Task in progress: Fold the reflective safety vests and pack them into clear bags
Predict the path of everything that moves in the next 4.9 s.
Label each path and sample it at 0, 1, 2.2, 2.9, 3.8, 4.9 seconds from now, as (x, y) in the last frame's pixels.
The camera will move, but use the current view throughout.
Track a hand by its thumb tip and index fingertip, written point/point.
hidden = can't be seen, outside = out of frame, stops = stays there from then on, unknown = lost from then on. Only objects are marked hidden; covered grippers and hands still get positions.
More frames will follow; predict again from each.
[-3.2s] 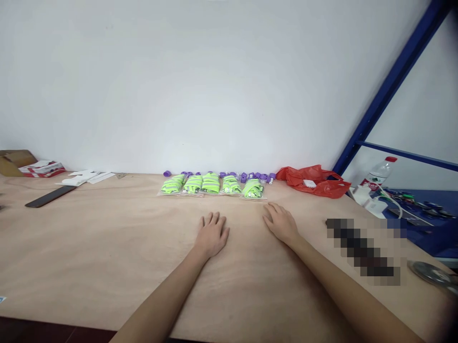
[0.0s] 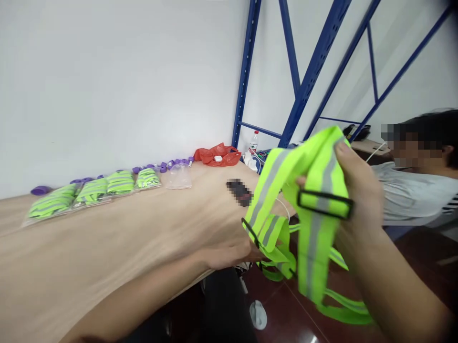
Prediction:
neon reflective vest: (301, 214) (191, 190) hidden (217, 164) (214, 175) (206, 172)
neon reflective vest: (147, 178) (147, 178) (147, 178) (144, 173) (143, 211) (161, 234)
clear zip bag: (147, 180) (147, 180) (147, 180) (143, 171) (139, 206) (153, 230)
left hand: (261, 243)/(290, 263) (166, 226)/(176, 211) (142, 193)/(146, 183) (138, 163)/(141, 167) (136, 198)/(134, 205) (164, 202)/(161, 219)
right hand: (331, 149)/(320, 151) (192, 96)/(196, 114) unknown

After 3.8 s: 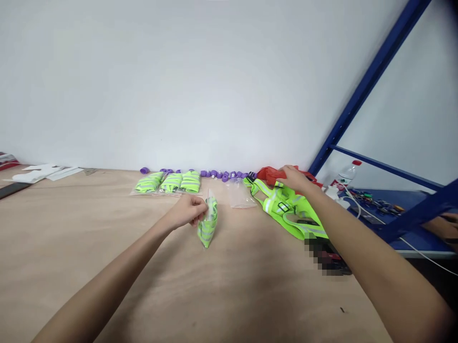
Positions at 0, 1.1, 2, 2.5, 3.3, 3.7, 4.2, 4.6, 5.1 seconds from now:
neon reflective vest: (208, 225) (225, 270) (246, 274) (253, 283) hidden (382, 321) (243, 258) (213, 269) (223, 260)
clear zip bag: (208, 220) (226, 266) (250, 273) (262, 280) (199, 190) stops
left hand: (207, 209)/(203, 215) (238, 232)/(226, 247) (254, 244)/(250, 253) (245, 323)/(255, 252) (216, 190)/(223, 174) outside/(355, 282) (251, 237)/(253, 225) (229, 255)/(244, 238) (220, 226)/(226, 227)
right hand: (275, 174)/(278, 172) (235, 240)/(238, 243) (261, 243)/(250, 244) (264, 268)/(257, 265) unknown

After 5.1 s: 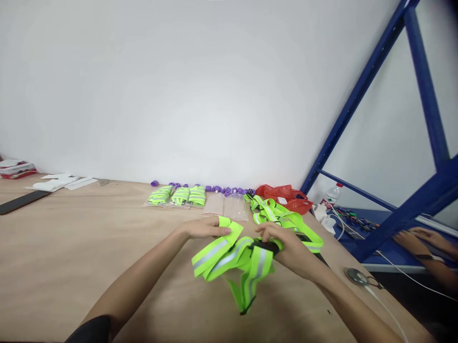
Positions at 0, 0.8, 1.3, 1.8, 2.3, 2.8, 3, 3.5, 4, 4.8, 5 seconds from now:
neon reflective vest: (236, 259) (254, 261) (245, 272) (245, 276) (282, 217) (273, 204) (271, 222) stops
neon reflective vest: (197, 195) (198, 194) (198, 192) (199, 203) (204, 245) (211, 257) (213, 258) (225, 275) (234, 282) (279, 279) (281, 269)
clear zip bag: (197, 197) (198, 196) (198, 193) (199, 200) (205, 248) (214, 258) (216, 257) (227, 272) (238, 284) (210, 251) (212, 203)
left hand: (233, 233)/(236, 235) (199, 205)/(199, 200) (199, 201)/(198, 197) (193, 188)/(194, 191) (198, 255)/(193, 259) (220, 257)/(211, 263) (225, 254)/(218, 263) (239, 262)/(230, 273) (234, 279)/(232, 266) (192, 240)/(204, 236) (197, 203)/(205, 187)
right hand: (265, 247)/(261, 248) (275, 252)/(260, 252) (262, 290)/(259, 276) (274, 299)/(262, 289) (291, 193)/(291, 188) (279, 156)/(285, 156) (254, 194)/(256, 196) (241, 268)/(230, 260) (262, 298)/(258, 310) (295, 284)/(289, 271) (304, 264)/(298, 254)

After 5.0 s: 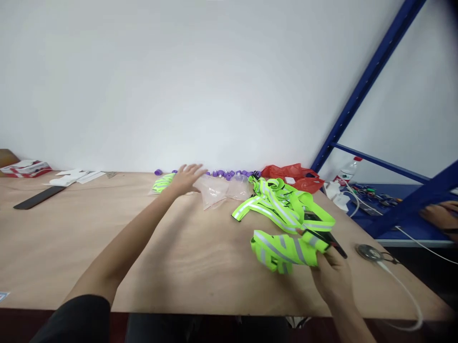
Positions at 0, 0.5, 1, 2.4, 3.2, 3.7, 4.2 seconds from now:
neon reflective vest: (285, 251) (249, 244) (256, 219) (235, 229) (227, 229) (230, 229) (236, 236)
left hand: (198, 189)/(205, 173) (244, 245)/(242, 227) (226, 235)/(230, 230) (234, 231)/(231, 221) (230, 238)/(228, 223) (235, 235)/(224, 213) (238, 249)/(233, 223)
right hand: (309, 245)/(304, 236) (273, 226)/(272, 224) (290, 214)/(283, 211) (247, 235)/(236, 235) (230, 235)/(227, 225) (234, 235)/(225, 223) (234, 245)/(235, 226)

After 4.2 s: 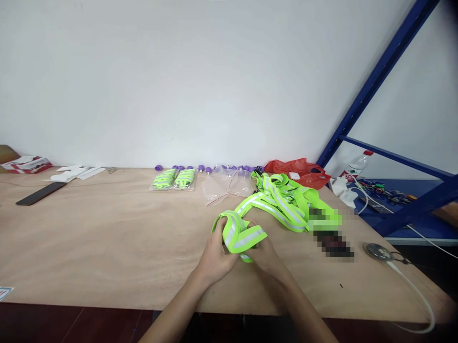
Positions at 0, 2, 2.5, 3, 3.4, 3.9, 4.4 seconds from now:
neon reflective vest: (238, 234) hidden (267, 220) (296, 204) (277, 182) stops
neon reflective vest: (184, 178) (182, 182) (180, 229) (203, 252) (219, 251) (234, 250) (240, 263)
clear zip bag: (184, 180) (182, 183) (182, 226) (205, 247) (220, 245) (237, 247) (246, 265)
left hand: (240, 247)/(235, 220) (173, 179)/(173, 183) (181, 223)/(177, 228) (206, 236)/(189, 242) (222, 233)/(214, 245) (230, 232)/(222, 247) (232, 281)/(244, 244)

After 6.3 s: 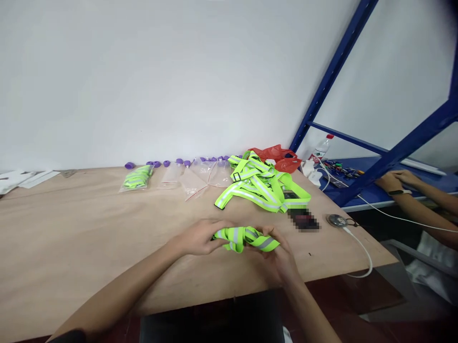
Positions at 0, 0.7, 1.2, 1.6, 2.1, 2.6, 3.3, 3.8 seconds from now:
neon reflective vest: (245, 238) (206, 206) (202, 212) (203, 220) (199, 224) (252, 175) (258, 179) (258, 179)
neon vest in clear bag: (137, 177) (137, 177) (137, 177) (137, 177) (137, 177) (136, 177) (135, 186) (198, 275)
left hand: (231, 245)/(240, 233) (173, 191)/(179, 196) (185, 216)/(193, 227) (186, 230)/(179, 253) (165, 214)/(162, 230) (134, 189)/(137, 188) (130, 190)/(129, 197) (220, 251)/(206, 253)
right hand: (261, 238)/(263, 237) (277, 212)/(261, 213) (220, 206)/(215, 209) (221, 213)/(221, 211) (224, 218)/(219, 213) (258, 136)/(260, 126) (255, 188)/(254, 193) (201, 256)/(212, 261)

